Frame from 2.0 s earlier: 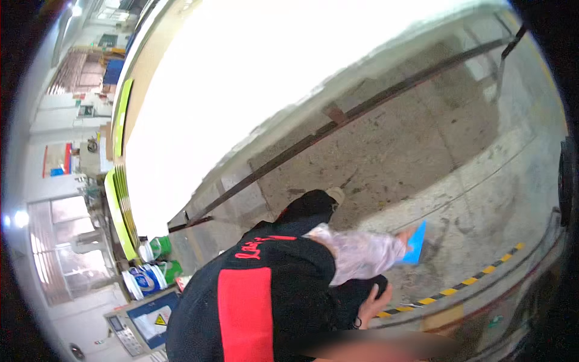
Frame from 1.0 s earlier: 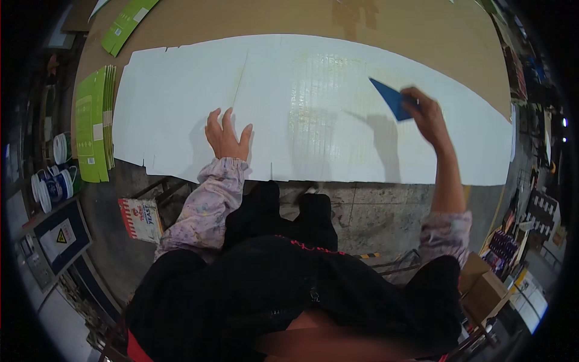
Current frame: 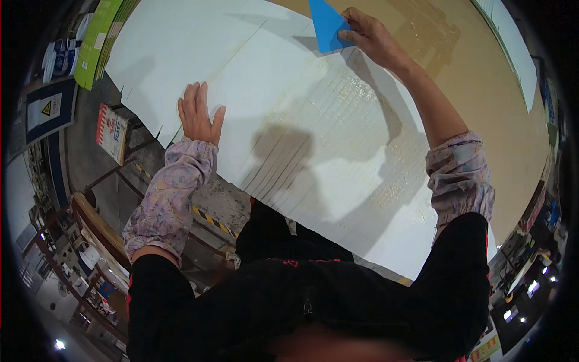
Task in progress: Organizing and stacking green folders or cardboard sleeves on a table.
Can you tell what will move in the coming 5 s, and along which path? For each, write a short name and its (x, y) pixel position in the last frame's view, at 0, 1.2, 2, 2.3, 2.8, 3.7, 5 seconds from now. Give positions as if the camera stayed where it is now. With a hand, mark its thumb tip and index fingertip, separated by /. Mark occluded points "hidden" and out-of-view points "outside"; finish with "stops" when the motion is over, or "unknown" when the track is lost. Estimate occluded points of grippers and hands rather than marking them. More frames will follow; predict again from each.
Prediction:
blue plastic scraper: (329, 27) (332, 33) (364, 52) (368, 59) (371, 67) (374, 72) (411, 95)
right hand: (341, 33)/(341, 28) (344, 38)/(342, 32) (372, 61)/(369, 54) (379, 68)/(379, 62) (384, 77)/(383, 67) (387, 79)/(387, 71) (421, 105)/(421, 97)

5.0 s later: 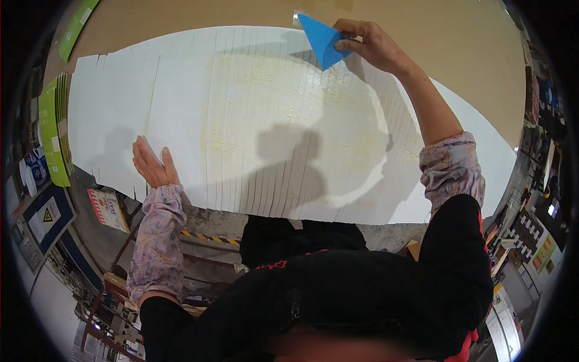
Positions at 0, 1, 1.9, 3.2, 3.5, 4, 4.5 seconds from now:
blue plastic scraper: (322, 42) (333, 46) (354, 58) (390, 117) (385, 111) (399, 122) (402, 140)
right hand: (337, 45)/(335, 37) (345, 53)/(346, 43) (365, 68)/(366, 62) (401, 115)/(397, 110) (399, 110)/(394, 108) (406, 123)/(400, 118) (415, 135)/(410, 131)

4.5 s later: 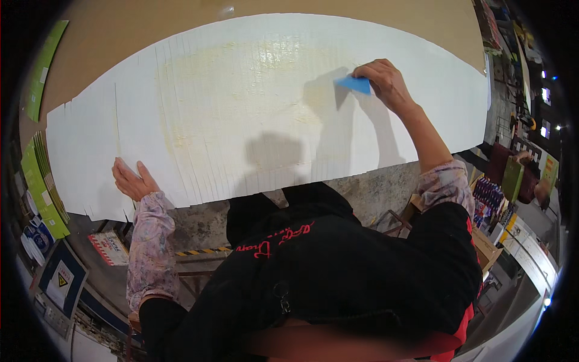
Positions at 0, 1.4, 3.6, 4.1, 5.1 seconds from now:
blue plastic scraper: (355, 84) (364, 214) (262, 173) (184, 97) (178, 99)
left hand: (138, 163)/(117, 159) (134, 139)/(112, 139) (168, 213)/(157, 207) (194, 181)/(175, 170) (194, 185)/(174, 174)
right hand: (366, 75)/(359, 72) (360, 218)/(363, 222) (271, 183)/(271, 175) (198, 104)/(199, 94) (187, 95)/(178, 88)

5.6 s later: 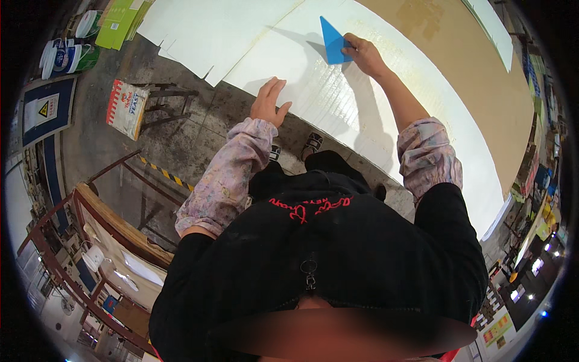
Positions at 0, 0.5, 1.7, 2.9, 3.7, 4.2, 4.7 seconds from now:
blue plastic scraper: (334, 43) (335, 41) (373, 22) (368, 8) (393, 44) (363, 166) (292, 194)
right hand: (342, 50)/(343, 42) (342, 48)/(344, 41) (377, 31)/(383, 27) (372, 13)/(377, 7) (393, 47)/(392, 47) (358, 171)/(362, 161) (308, 209)/(311, 206)

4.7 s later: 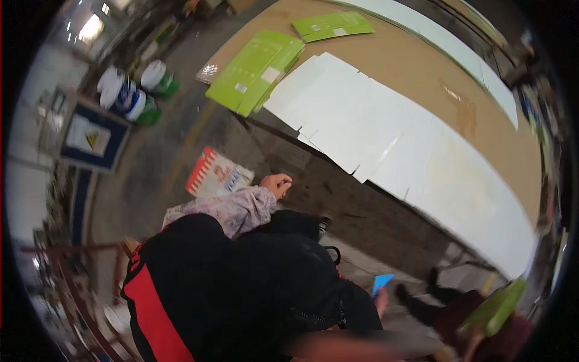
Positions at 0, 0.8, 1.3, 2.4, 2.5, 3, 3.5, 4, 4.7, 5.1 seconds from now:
blue plastic scraper: (381, 283) (320, 230) stops
stack of folded green cardboard sleeves: (254, 71) (254, 71) (262, 76) (251, 70) (251, 71) (248, 77) (249, 76) (243, 74) (231, 84) (229, 79)
green and white cardboard sleeve: (333, 113) (333, 113) (333, 113) (333, 113) (333, 113) (333, 113) (333, 113) (331, 98) (337, 98) (280, 48)
left hand: (292, 186)/(294, 182) (252, 75)/(243, 58) (264, 85)/(250, 67) (251, 86)/(240, 65) (252, 87)/(241, 65) (255, 86)/(247, 64) (252, 76)/(247, 60) (242, 69)/(249, 76) (223, 79)/(229, 82) (238, 79)/(233, 66)
right hand: (396, 293)/(396, 291) (380, 275)/(380, 276) (387, 193)/(390, 191) (268, 81)/(277, 68) (267, 80)/(278, 67) (270, 73)/(285, 63) (274, 92)/(296, 91) (263, 90)/(285, 88) (291, 107)/(297, 103) (248, 58)/(256, 52)

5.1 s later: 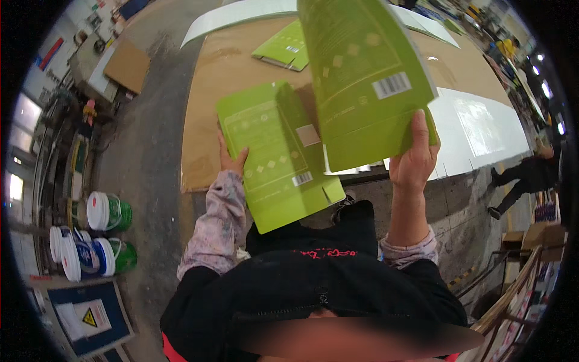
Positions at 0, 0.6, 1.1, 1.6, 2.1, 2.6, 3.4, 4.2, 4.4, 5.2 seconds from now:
stack of folded green cardboard sleeves: (276, 154) (285, 203) stops
green and white cardboard sleeve: (366, 81) (273, 145) (282, 148) (273, 151) (274, 157) (270, 155) (271, 164) (271, 164) (271, 164) hidden
green and white cardboard sleeve: (450, 136) (450, 136) (450, 136) (450, 136) (450, 136) (450, 136) (422, 132) (324, 128) (311, 137) (308, 147)
left hand: (245, 149)/(221, 134) (254, 129)/(228, 107) (290, 152)/(292, 132) (288, 147)/(290, 127) (288, 110)/(285, 98) (301, 140)/(297, 125) (290, 135)/(287, 123) (251, 103)/(259, 95) (256, 100)/(242, 95) (260, 134)/(244, 112)
right hand: (413, 113)/(397, 99) (308, 181)/(298, 179) (344, 130)/(341, 130) (291, 167)/(301, 135) unknown

